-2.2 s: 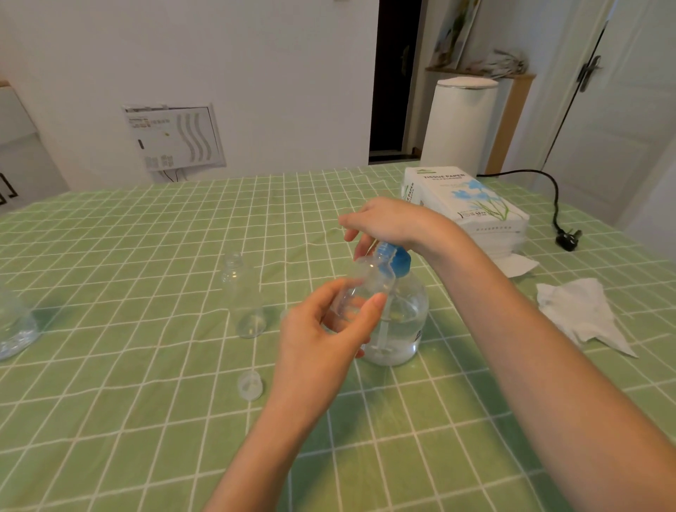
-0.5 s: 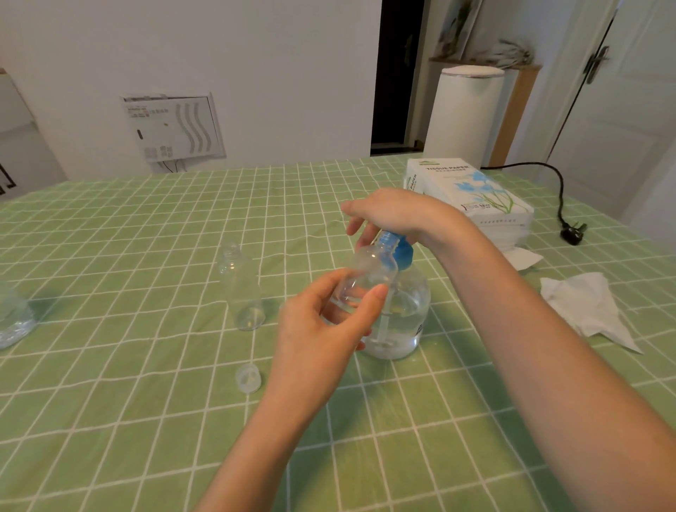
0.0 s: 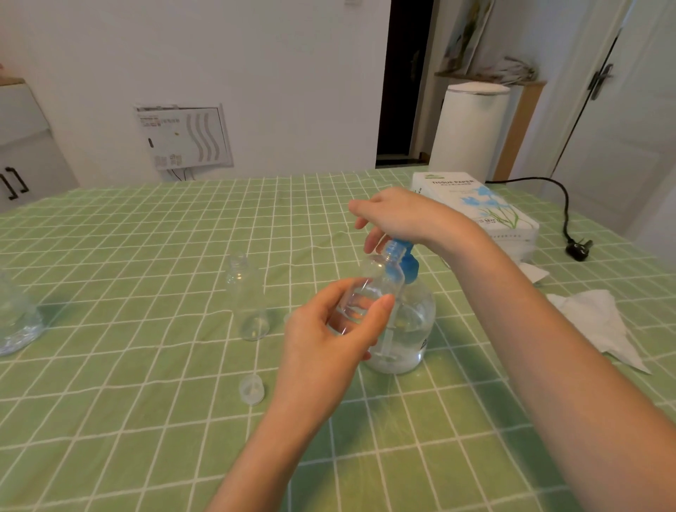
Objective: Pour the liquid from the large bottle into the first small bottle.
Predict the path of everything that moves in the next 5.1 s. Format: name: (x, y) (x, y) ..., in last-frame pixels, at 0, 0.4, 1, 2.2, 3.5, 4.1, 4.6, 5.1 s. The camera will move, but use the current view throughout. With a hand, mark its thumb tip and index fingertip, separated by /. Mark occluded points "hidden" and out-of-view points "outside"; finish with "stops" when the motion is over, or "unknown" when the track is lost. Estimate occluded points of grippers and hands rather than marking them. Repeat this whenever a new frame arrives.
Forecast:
right hand: (348, 203)/(355, 232) (354, 231)/(349, 252) (351, 217)/(350, 239) (342, 225)/(346, 255) (338, 217)/(348, 247) (339, 214)/(349, 242) (337, 223)/(348, 252) (341, 211)/(352, 237)

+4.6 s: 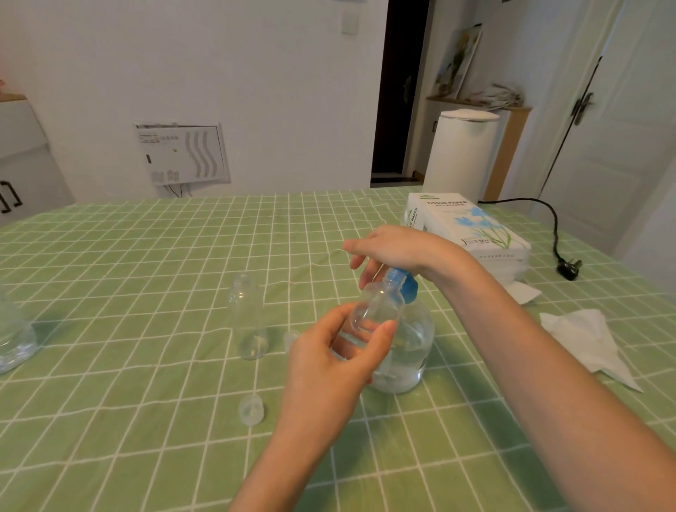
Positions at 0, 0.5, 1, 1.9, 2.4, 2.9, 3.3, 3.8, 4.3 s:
right hand: (338, 243)/(347, 272) (342, 232)/(351, 256) (335, 232)/(345, 270) (338, 236)/(346, 269) (339, 223)/(346, 254) (340, 236)/(346, 269) stops

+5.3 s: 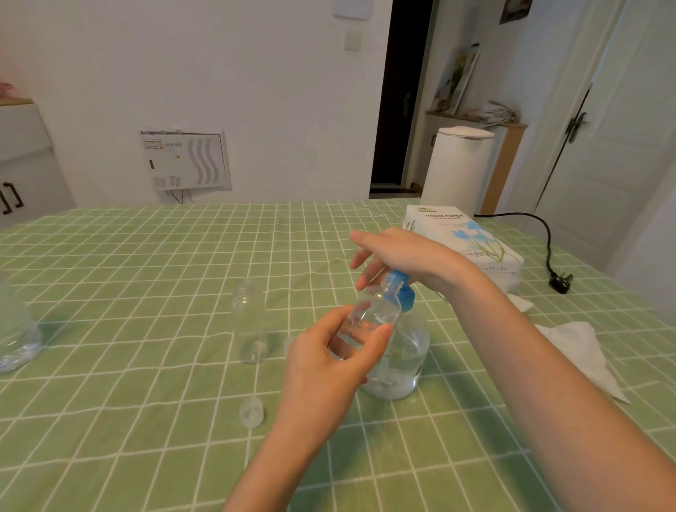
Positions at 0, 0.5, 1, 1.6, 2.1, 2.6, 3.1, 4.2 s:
left hand: (393, 328)/(390, 306) (395, 332)/(393, 323) (395, 327)/(396, 310) (396, 331)/(394, 313) (394, 328)/(390, 306) (394, 330)/(394, 313) (401, 330)/(395, 304) (396, 330)/(391, 315)
right hand: (347, 233)/(349, 269) (348, 249)/(346, 282) (346, 240)/(348, 275) (351, 242)/(348, 270) (344, 222)/(347, 258) (346, 242)/(347, 280) stops

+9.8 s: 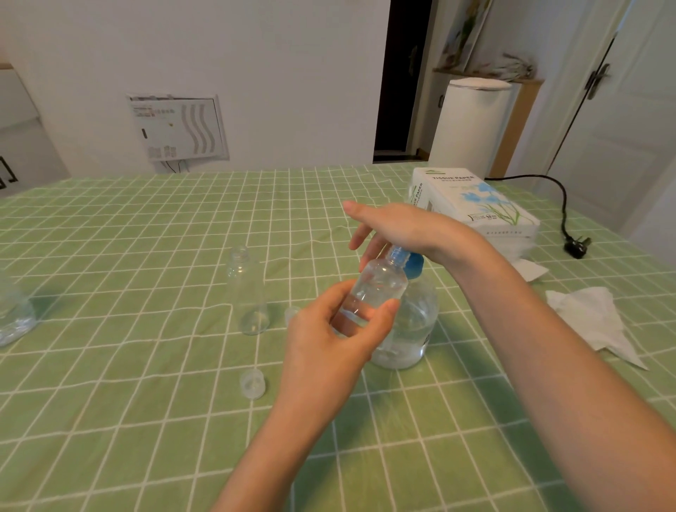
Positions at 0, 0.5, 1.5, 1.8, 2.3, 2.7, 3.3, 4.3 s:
left hand: (400, 303)/(397, 292) (406, 298)/(398, 278) (404, 301)/(396, 289) (406, 298)/(398, 277) (401, 303)/(398, 293) (405, 298)/(401, 284) (405, 298)/(400, 281) (407, 298)/(398, 277)
right hand: (339, 203)/(347, 254) (342, 193)/(349, 245) (343, 200)/(347, 252) (342, 189)/(348, 238) (344, 201)/(347, 251) (345, 192)/(349, 240) stops

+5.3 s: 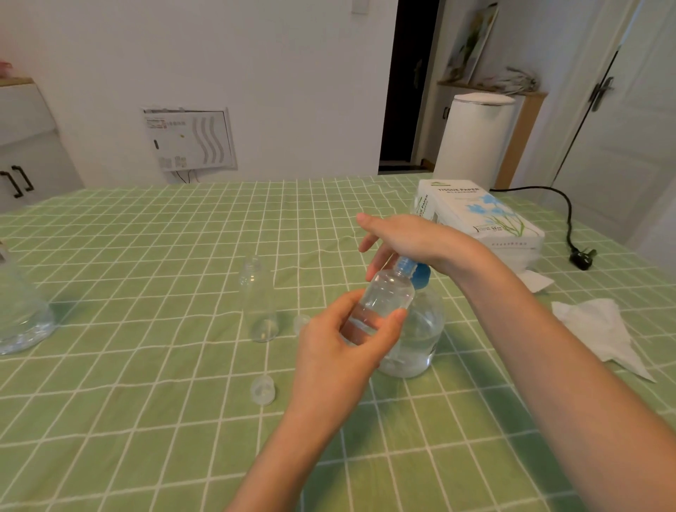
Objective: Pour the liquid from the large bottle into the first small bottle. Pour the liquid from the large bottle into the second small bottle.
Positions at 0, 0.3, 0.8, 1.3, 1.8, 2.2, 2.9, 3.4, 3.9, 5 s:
small clear plastic bottle: (381, 302) (382, 298) (381, 301) (380, 299) (379, 306) (366, 324) (166, 336) (174, 331) stops
small clear plastic bottle: (259, 300) (259, 300) (259, 300) (259, 300) (259, 300) (259, 300) (259, 300) (259, 300) (259, 300) (359, 311)
left hand: (408, 314)/(402, 299) (410, 310)/(405, 291) (408, 311)/(400, 295) (409, 313)/(395, 283) (406, 316)/(385, 282) (388, 328)/(371, 294) (188, 329)/(168, 303) (196, 329)/(170, 305) (208, 374)/(194, 363) (381, 335)/(356, 318)
right hand: (354, 212)/(355, 252) (357, 203)/(360, 241) (356, 207)/(356, 251) (369, 211)/(358, 231) (380, 217)/(364, 230) (391, 226)/(366, 251) stops

